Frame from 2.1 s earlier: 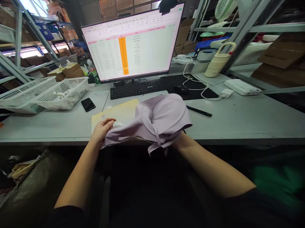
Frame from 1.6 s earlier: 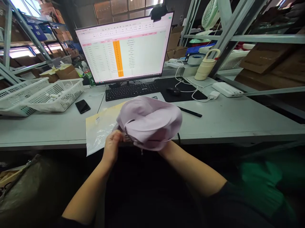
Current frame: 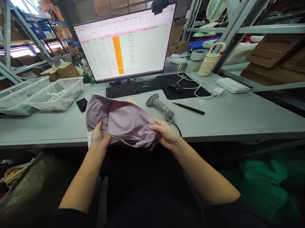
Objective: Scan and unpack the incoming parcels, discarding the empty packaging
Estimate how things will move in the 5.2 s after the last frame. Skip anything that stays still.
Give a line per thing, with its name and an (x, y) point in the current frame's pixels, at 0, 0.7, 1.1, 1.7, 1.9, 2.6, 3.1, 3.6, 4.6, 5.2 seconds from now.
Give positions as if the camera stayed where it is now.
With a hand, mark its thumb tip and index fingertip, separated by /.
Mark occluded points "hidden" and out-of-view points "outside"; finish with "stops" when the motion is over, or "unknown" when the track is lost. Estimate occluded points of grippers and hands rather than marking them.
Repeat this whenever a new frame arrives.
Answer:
lilac bra: (120, 120) (111, 123) (113, 121) (119, 120) (119, 120) (107, 118) (106, 119) (105, 119) (119, 116) (121, 120)
left hand: (103, 119)/(106, 115) (79, 120)/(87, 113) (79, 120)/(89, 115) (86, 120)/(91, 115) (88, 121)/(91, 115) (98, 124)/(101, 117) (83, 118)/(86, 113) unknown
right hand: (148, 128)/(146, 123) (160, 138)/(156, 138) (164, 130)/(163, 134) (169, 117)/(169, 117) (167, 115)/(167, 115) (111, 120)/(107, 116) (116, 122)/(113, 118) (119, 130)/(115, 127) (129, 144)/(116, 127) (131, 114)/(129, 115)

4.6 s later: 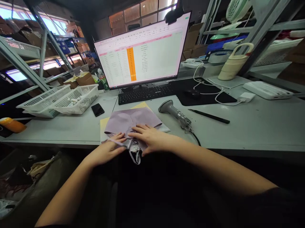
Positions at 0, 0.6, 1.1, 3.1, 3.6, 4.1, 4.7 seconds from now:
lilac bra: (131, 122) (133, 125) (135, 121) (147, 140) (142, 135) (138, 131) (143, 135)
clear and pale yellow plastic zip bag: (129, 124) (129, 124) (129, 124) (123, 149) (134, 127) (125, 127) (125, 127)
left hand: (124, 151)/(127, 140) (109, 130)/(119, 122) (123, 122)/(130, 120) (133, 130)/(136, 128) (147, 145)/(158, 135) (138, 137)/(142, 124) (134, 138)/(137, 127)
right hand: (141, 151)/(128, 133) (143, 120)/(141, 121) (133, 131)/(131, 118) (142, 122)/(139, 125) unknown

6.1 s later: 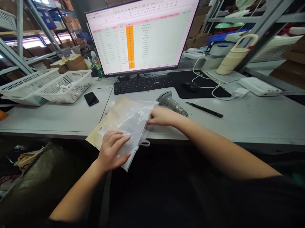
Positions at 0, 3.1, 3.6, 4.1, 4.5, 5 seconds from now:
left hand: (131, 152)/(131, 136) (25, 152)/outside (142, 126)/(145, 119) (144, 126)/(146, 119) (145, 128)/(147, 121) (147, 130)/(149, 121)
right hand: (140, 124)/(141, 119) (136, 113)/(135, 115) outside/(304, 178) unknown

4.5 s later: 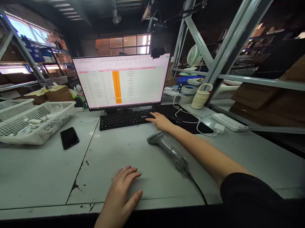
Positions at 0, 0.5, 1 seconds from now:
right hand: (158, 122)/(147, 119) (156, 117)/(150, 114) (170, 119)/(172, 115)

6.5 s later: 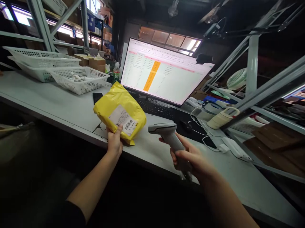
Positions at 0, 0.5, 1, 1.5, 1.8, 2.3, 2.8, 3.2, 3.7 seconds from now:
yellow mailer parcel: (120, 114) (124, 115) (120, 114) (118, 117) (120, 117) (125, 117) (135, 136) (130, 138) (132, 140)
gray barcode scanner: (171, 141) (186, 154) (172, 142) (175, 134) stops
black utility knife: hidden hidden (203, 156) (203, 156) (203, 156) (190, 145) (192, 138) (152, 131) (143, 125)
left hand: (121, 124)/(113, 121) (126, 127)/(115, 122) (123, 126)/(115, 121) (118, 125)/(114, 120) (118, 125)/(115, 120) (127, 130)/(117, 124) (129, 154)/(137, 140) (127, 123)/(126, 121) (130, 117)/(128, 120)
right hand: (174, 152)/(167, 131) (183, 170)/(175, 135) (169, 131)/(164, 129) (165, 117)/(163, 115) (162, 114)/(161, 111) (190, 145)/(189, 140) (187, 139)/(186, 133) (155, 137)/(148, 128) (152, 130)/(144, 124)

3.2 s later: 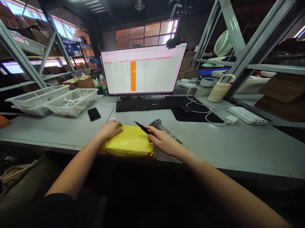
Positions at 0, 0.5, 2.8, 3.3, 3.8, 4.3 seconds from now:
yellow mailer parcel: (130, 141) (132, 143) (119, 139) (116, 148) (115, 149) (118, 155)
black utility knife: (144, 129) (137, 125) (188, 127) stops
left hand: (123, 129)/(122, 127) (123, 123)/(123, 125) unknown
right hand: (148, 134)/(141, 127) (146, 128)/(138, 125) (125, 149)/(132, 147) (130, 149)/(138, 147) (129, 143)/(136, 145) (128, 162)/(135, 162)

